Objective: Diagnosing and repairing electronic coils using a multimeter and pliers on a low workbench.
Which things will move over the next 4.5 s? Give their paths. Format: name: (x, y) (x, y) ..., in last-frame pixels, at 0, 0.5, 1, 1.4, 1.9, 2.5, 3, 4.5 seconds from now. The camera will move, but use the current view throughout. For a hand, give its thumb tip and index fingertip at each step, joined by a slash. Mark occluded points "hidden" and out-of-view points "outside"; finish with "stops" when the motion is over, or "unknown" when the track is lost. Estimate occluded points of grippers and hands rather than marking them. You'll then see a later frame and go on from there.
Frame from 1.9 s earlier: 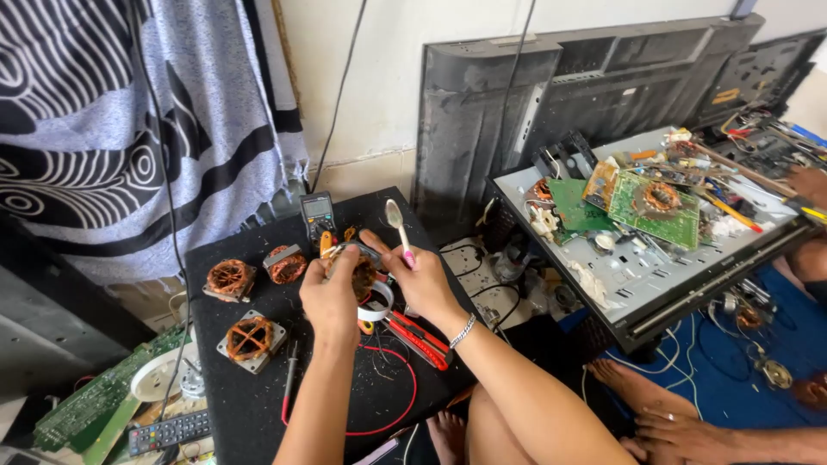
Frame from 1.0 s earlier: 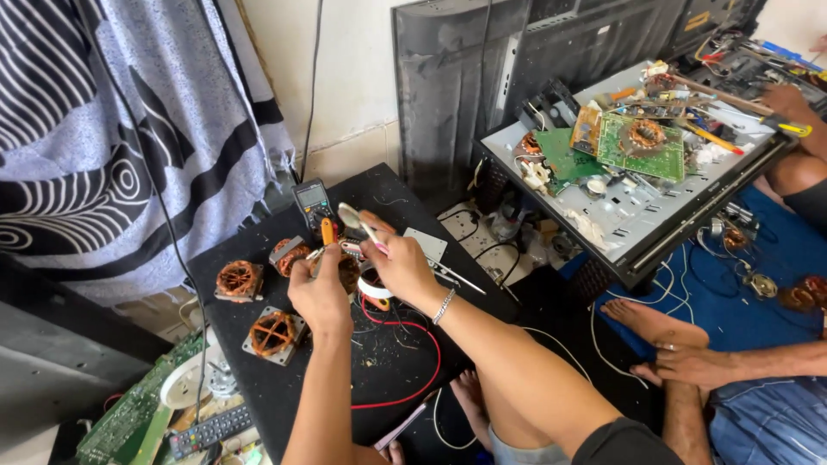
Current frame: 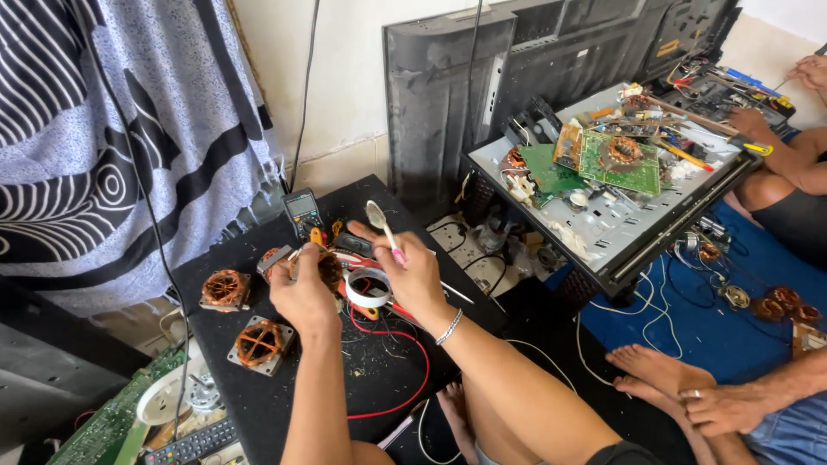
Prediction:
copper-wound stator coil with lead wires: (323, 269) (327, 266) (346, 267) (332, 265) (307, 273) (328, 271) (298, 267) (276, 286)
white and pink toothbrush: (390, 239) (371, 246) (384, 227) (369, 235) (366, 246) (375, 233) (456, 224) (410, 281)
left hand: (309, 243)/(308, 263) (309, 238)/(316, 260) (332, 235)/(334, 252) (304, 244)/(320, 266) (269, 252)/(282, 269) (291, 257)/(299, 267) (262, 253)/(273, 259) (235, 274)/(243, 286)
right hand: (378, 253)/(373, 248) (353, 262)/(352, 256) (365, 254)/(369, 263) (342, 266)/(366, 279) (350, 269)/(354, 279) (351, 257)/(357, 274) (429, 214)/(415, 245) (423, 276)/(425, 280)

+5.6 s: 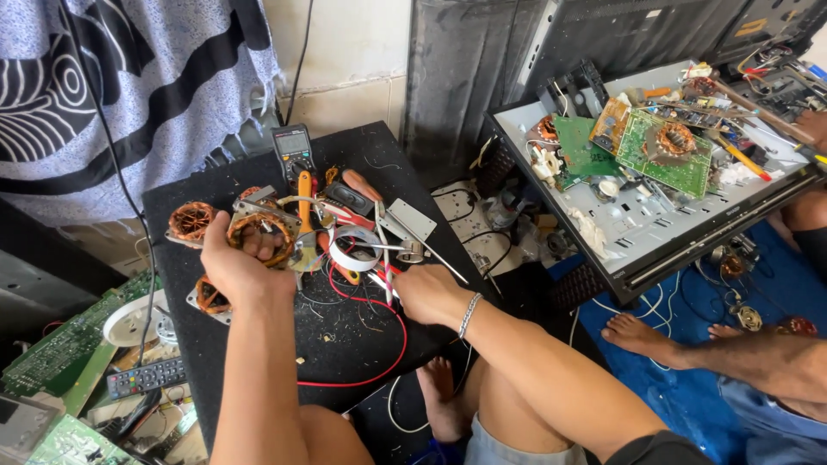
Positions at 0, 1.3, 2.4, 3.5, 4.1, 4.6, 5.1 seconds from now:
copper-wound stator coil with lead wires: (262, 238) (285, 239) (288, 239) (332, 239) (342, 228) (331, 237) (297, 236)
white and pink toothbrush: (386, 258) (374, 220) stops
thin metal tweezers: hidden (356, 248) (346, 256) (360, 232) (373, 231) (379, 208) (352, 222)
left hand: (207, 215)/(230, 238) (225, 202)/(253, 237) (232, 206)/(263, 230) (294, 199)/(311, 214) (320, 194)/(325, 218) (303, 207)/(317, 227) (248, 205)/(273, 231)
right hand: (404, 301)/(409, 301) (383, 262)/(372, 262) (367, 266)/(358, 272) (369, 248)/(364, 256) (388, 230)/(382, 256) (381, 225)/(383, 227) (369, 240)/(366, 239)

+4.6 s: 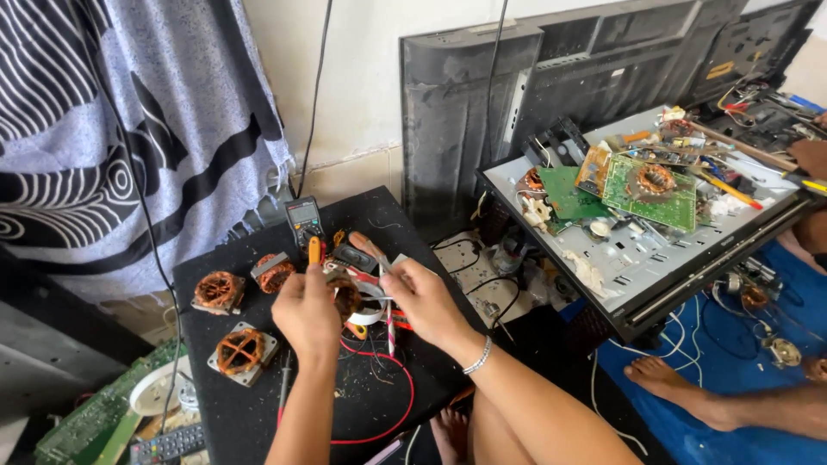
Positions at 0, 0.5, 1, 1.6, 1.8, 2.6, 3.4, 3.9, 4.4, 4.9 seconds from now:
copper-wound stator coil with lead wires: (339, 294) (308, 296) (311, 296) (325, 293) (328, 295) (324, 293) stops
thin metal tweezers: (380, 265) (356, 279) (348, 290) (358, 291) (357, 287) (351, 285) stops
left hand: (312, 269)/(326, 286) (264, 271)/(287, 292) (268, 271)/(291, 290) (284, 266)/(299, 281) (291, 267)/(303, 274) (290, 271)/(306, 278) (285, 268)/(303, 280) stops
right hand: (383, 280)/(385, 282) (371, 294)/(369, 294) (363, 303)/(361, 293) (372, 297)/(371, 311) (369, 297)/(368, 309) (371, 290)/(363, 286) (364, 291)/(359, 286) stops

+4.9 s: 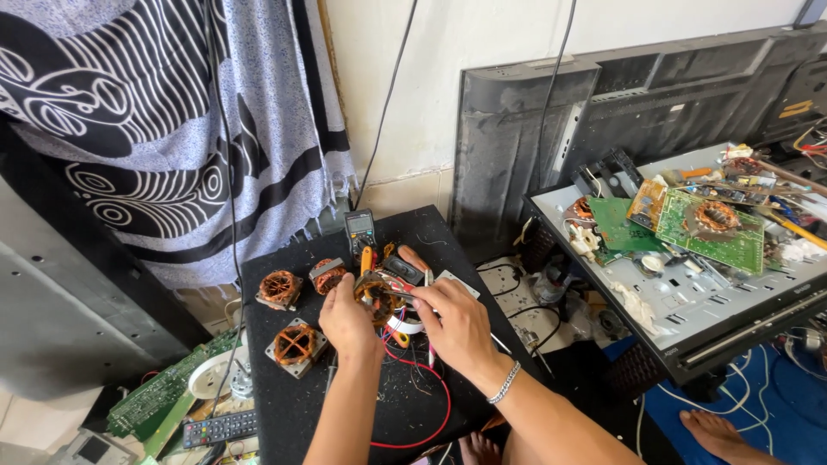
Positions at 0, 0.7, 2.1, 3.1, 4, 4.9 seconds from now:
copper-wound stator coil with lead wires: (375, 301) (371, 299) (363, 303) (363, 302) (366, 306) (333, 305)
left hand: (345, 273)/(361, 287) (342, 272)/(356, 286) (332, 278)/(347, 290) (333, 278)/(348, 290) (338, 277)/(352, 292) (296, 284)/(310, 297)
right hand: (416, 298)/(410, 295) (412, 297)/(407, 295) (401, 300)/(401, 305) (403, 297)/(400, 298) (398, 300)/(402, 306) (435, 300)/(430, 297)

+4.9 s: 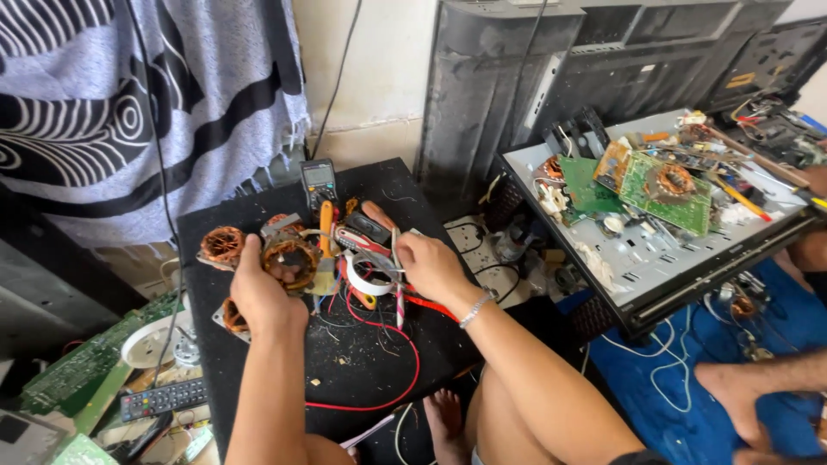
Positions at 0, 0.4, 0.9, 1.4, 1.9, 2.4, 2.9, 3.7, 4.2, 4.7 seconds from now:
copper-wound stator coil with lead wires: (289, 261) (286, 255) (299, 254) (307, 256) (305, 257) (312, 259) (322, 263) (344, 261) (313, 245) (311, 238)
red utility knife: (428, 305) (426, 312) (424, 276) (372, 271) (374, 264) (378, 264) (380, 252) (397, 239) (388, 248) (379, 268)
left hand: (245, 238)/(263, 252) (252, 227)/(266, 249) (290, 221)/(286, 243) (278, 222)/(293, 250) (271, 222)/(290, 248) (290, 226)/(298, 248) (299, 231)/(308, 251) (340, 232)/(338, 255) (294, 226)/(312, 243) (290, 223)/(307, 245)
right hand: (401, 254)/(396, 250) (425, 317)/(427, 299) (440, 291)/(449, 288) (369, 279)/(362, 246) (375, 276)/(364, 240) (380, 276)/(371, 244) (358, 265)/(366, 248) (367, 245)/(370, 254) (372, 246)/(364, 248) (366, 272)/(362, 258)

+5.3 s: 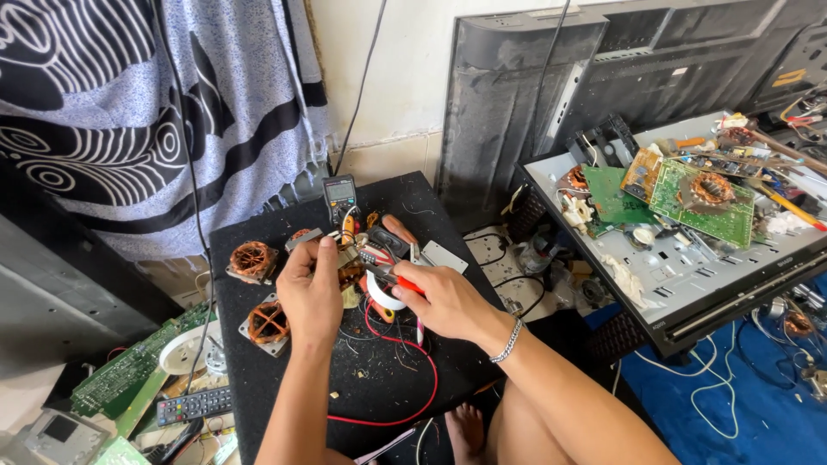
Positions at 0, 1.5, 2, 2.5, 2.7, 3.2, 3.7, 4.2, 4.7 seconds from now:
copper-wound stator coil with lead wires: (341, 265) (353, 270) (360, 272) (330, 271) (351, 272) (357, 271) stops
red utility knife: (407, 284) (423, 280) (411, 272) (434, 247) (427, 270) (407, 287) (411, 280) (411, 297) (415, 289)
left hand: (326, 242)/(338, 266) (342, 249)/(350, 271) (355, 251)/(356, 276) (303, 244)/(319, 264) (335, 246)/(343, 270) (348, 247)/(357, 273) (362, 251)/(358, 272) (373, 253)/(360, 268) (350, 245)/(351, 267)
right hand: (398, 287)/(396, 286) (414, 287)/(415, 285) (383, 287)/(388, 289) (423, 253)/(419, 230) (402, 268)/(398, 258) (382, 279)/(376, 270) (387, 284)/(387, 284) (380, 289)/(381, 295) (400, 269)/(394, 276)

